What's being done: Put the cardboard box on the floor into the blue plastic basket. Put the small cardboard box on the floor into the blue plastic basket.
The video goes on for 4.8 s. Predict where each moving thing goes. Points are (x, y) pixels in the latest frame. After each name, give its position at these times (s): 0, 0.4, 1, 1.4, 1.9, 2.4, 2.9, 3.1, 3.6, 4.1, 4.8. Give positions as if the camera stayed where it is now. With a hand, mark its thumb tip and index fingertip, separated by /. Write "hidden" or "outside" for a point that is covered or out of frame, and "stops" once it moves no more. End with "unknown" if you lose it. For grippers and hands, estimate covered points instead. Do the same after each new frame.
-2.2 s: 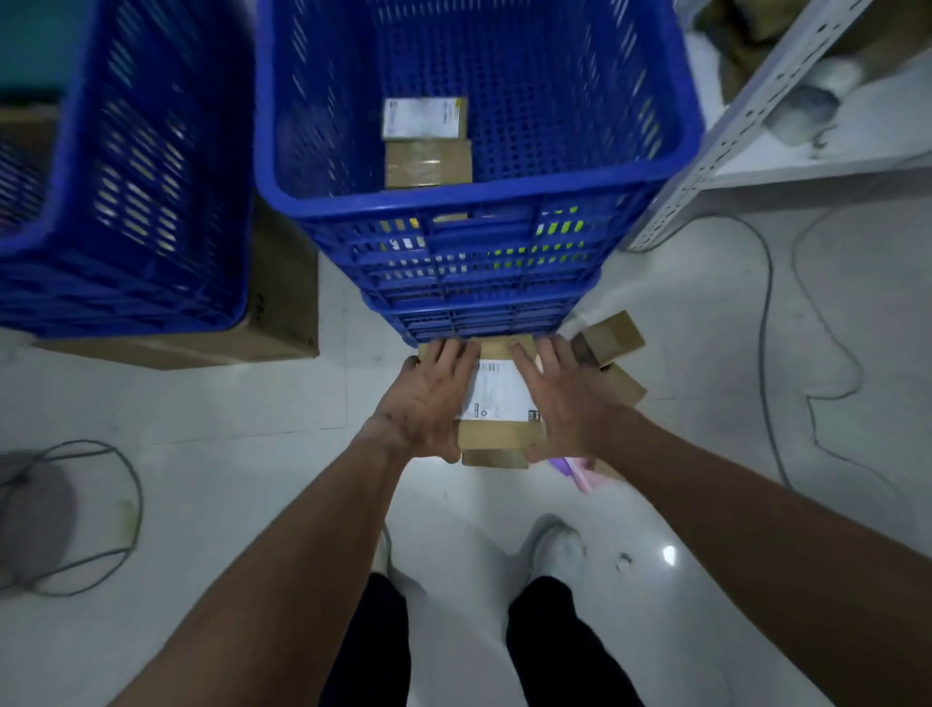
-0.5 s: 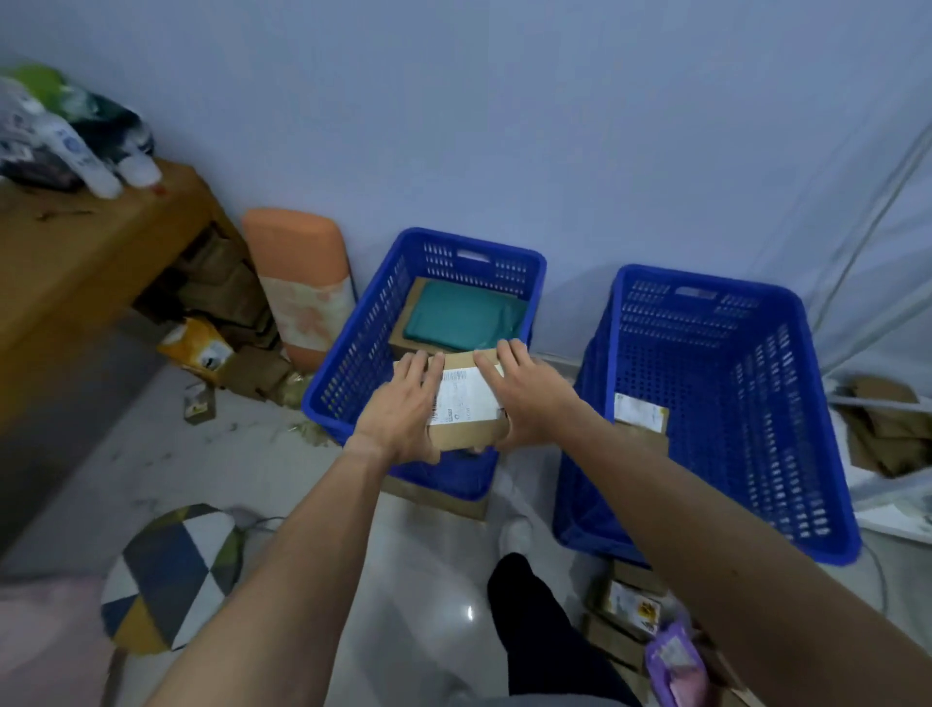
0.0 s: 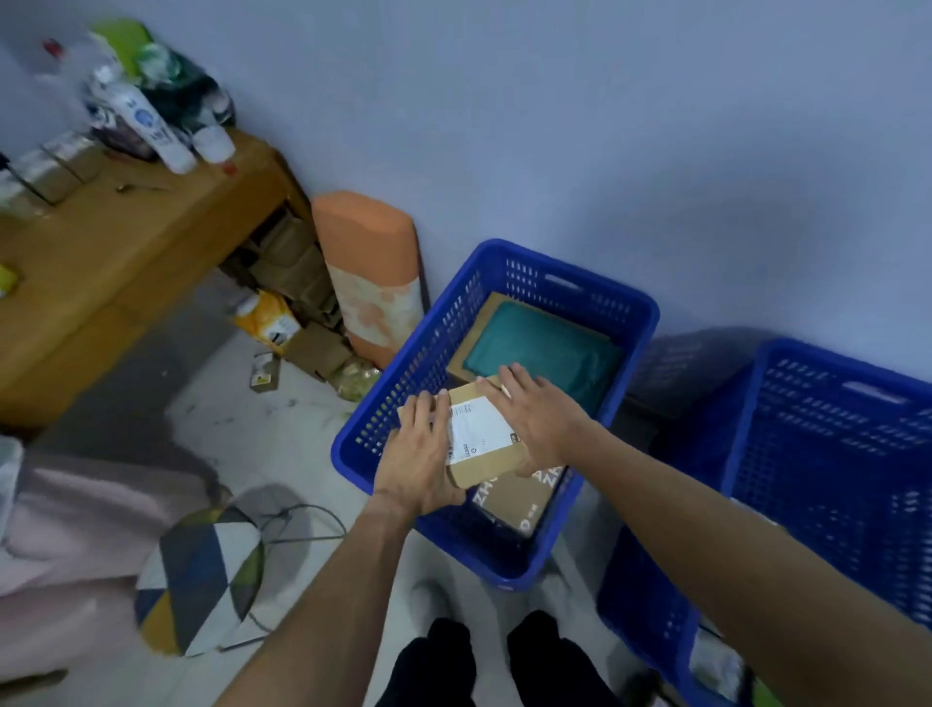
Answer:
cardboard box with white shipping label: (475, 433) (461, 435) (468, 457) (474, 451) (470, 442) stops
left hand: (475, 492)/(440, 392) (472, 463)/(425, 401) (485, 472)/(433, 430) (485, 473)/(446, 432) (485, 477)/(458, 426) (543, 516)/(541, 445) outside/(583, 640) outside outside outside outside
right hand: (514, 478)/(486, 375) (489, 417)/(454, 372) (468, 421)/(444, 407) (483, 425)/(462, 408) (512, 456)/(505, 411) (590, 550)/(613, 485) outside outside outside outside outside

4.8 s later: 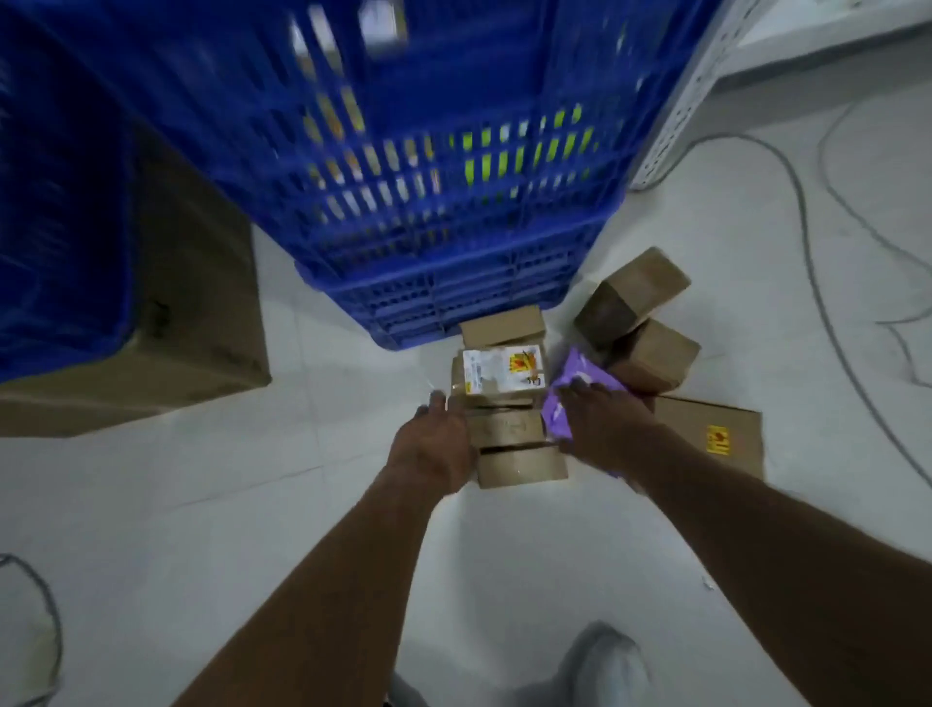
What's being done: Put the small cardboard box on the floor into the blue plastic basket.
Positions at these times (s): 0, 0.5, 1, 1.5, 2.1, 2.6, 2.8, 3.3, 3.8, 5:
small box with white label and yellow sticker: (502, 370) (501, 382) (488, 391) hidden hidden hidden hidden outside (338, 65) outside
left hand: (474, 448)/(456, 395) (473, 398)/(471, 360) (445, 419)/(448, 360) unknown
right hand: (553, 434)/(556, 384) (514, 394)/(512, 354) (505, 420)/(500, 337) unknown

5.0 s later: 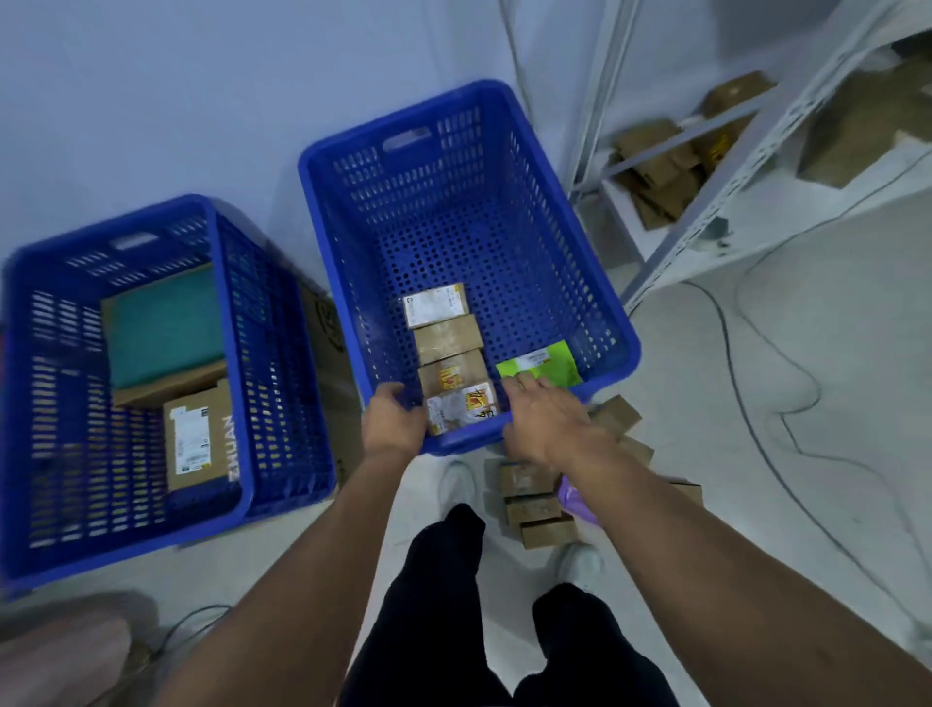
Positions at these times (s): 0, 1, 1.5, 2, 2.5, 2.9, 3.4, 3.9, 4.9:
small taped brown cardboard box: (549, 534) (549, 534) (549, 534) (549, 534) (550, 537) (554, 548) (559, 556) (556, 576) outside
left hand: (415, 408)/(401, 387) outside/(477, 684) outside (535, 604)/(529, 581) (537, 553)/(533, 538) (544, 563)/(536, 536) (551, 581)/(541, 547) (543, 603)/(536, 556) outside/(403, 699)
right hand: (509, 424)/(509, 385) outside outside (576, 601)/(581, 587) (566, 537)/(568, 516) (567, 560)/(569, 532) (570, 575)/(562, 533) (568, 603)/(560, 553) outside/(483, 680)

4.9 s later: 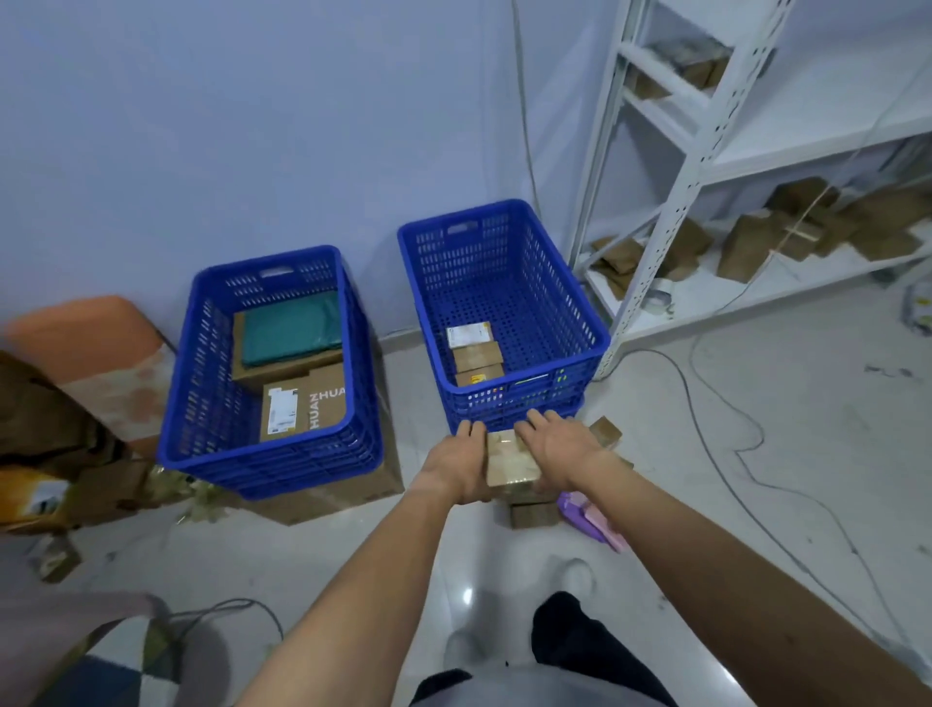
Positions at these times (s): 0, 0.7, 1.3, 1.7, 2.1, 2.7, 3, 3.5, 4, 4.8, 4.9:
small taped brown cardboard box: (511, 461) (506, 327) (478, 336) (480, 365) stops
left hand: (494, 496)/(480, 440) (509, 353)/(478, 324) (470, 346)/(460, 325) (465, 370)/(461, 354) (462, 348)/(458, 337) (492, 386)/(476, 385) (508, 449)/(493, 441) (510, 510)/(501, 504) (522, 512)/(519, 503) (529, 544)/(523, 524) (532, 549)/(526, 521)
right hand: (535, 477)/(523, 428) (517, 346)/(509, 309) (496, 345)/(488, 320) (495, 371)/(484, 345) (501, 358)/(503, 342) (566, 411)/(561, 397) (594, 459)/(590, 450) (572, 505)/(571, 501) (550, 521)/(553, 513) (539, 537)/(541, 515) (538, 539)/(541, 513)

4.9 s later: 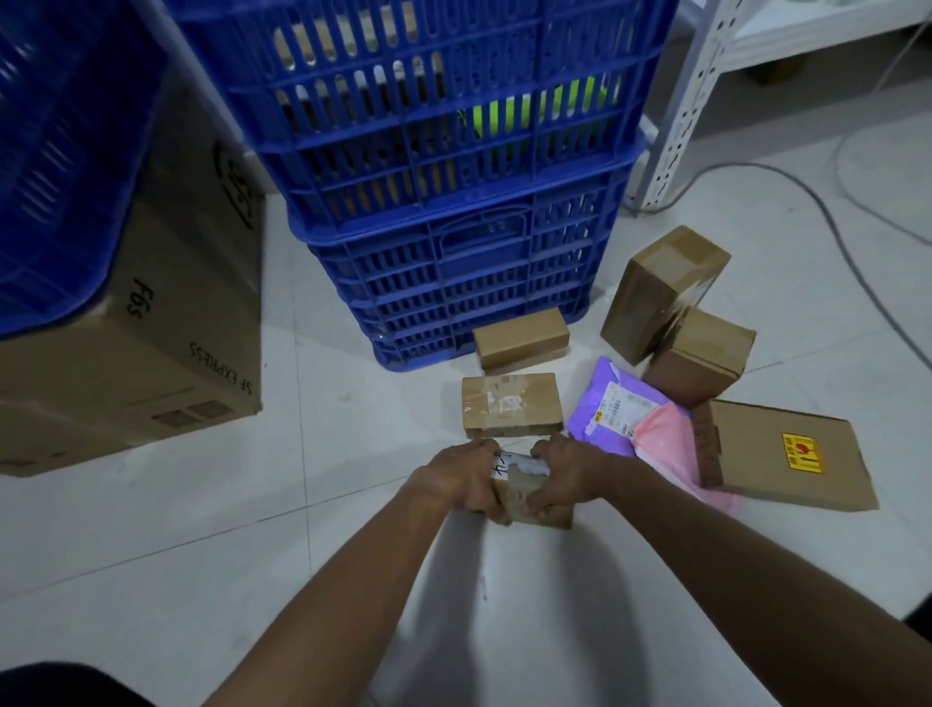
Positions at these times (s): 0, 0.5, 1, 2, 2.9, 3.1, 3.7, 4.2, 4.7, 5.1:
small cardboard box with handwritten numbers: (524, 485) (501, 428) hidden hidden outside (360, 11) outside stops
left hand: (509, 526)/(499, 464) (468, 503)/(451, 373) unknown
right hand: (524, 502)/(534, 447) (496, 484)/(511, 368) unknown

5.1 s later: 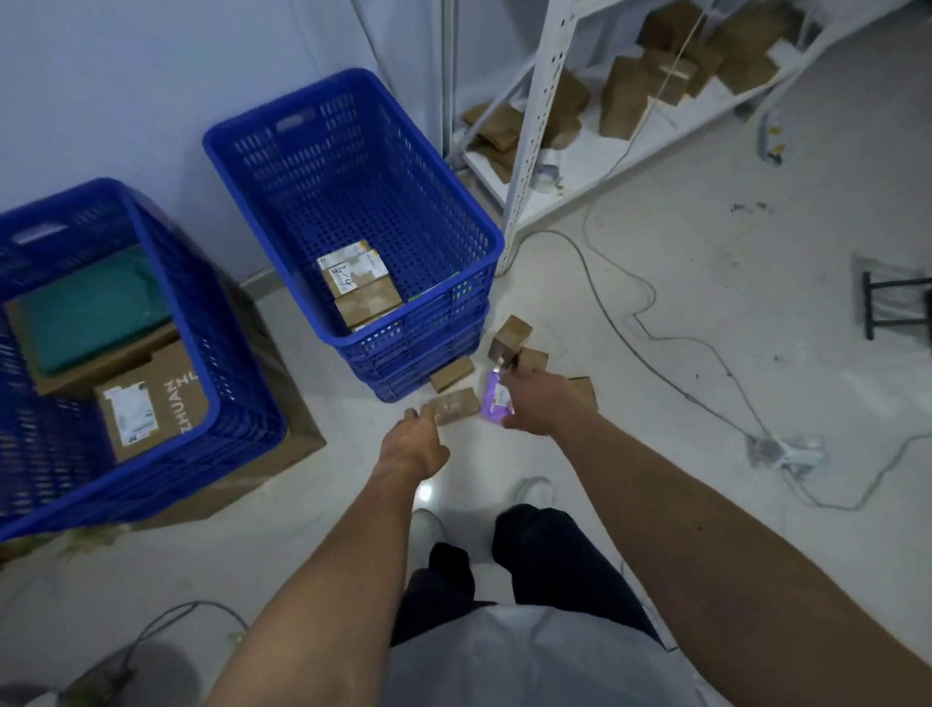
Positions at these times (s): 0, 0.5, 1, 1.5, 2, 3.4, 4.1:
small brown box with clear tape: (453, 405) (453, 405) (462, 407) (453, 409) (454, 407) (378, 378) (364, 260)
left hand: (441, 448)/(427, 411) (445, 436)/(432, 411) (453, 425)/(441, 407) (447, 425)/(438, 402) (458, 424)/(441, 401) (388, 419)/(344, 362) (373, 288)/(332, 252)
right hand: (504, 413)/(508, 379) (494, 430)/(494, 404) (474, 416)/(474, 396) (462, 414)/(456, 394) (462, 414)/(454, 393) (409, 414)/(382, 335) (389, 280)/(361, 227)

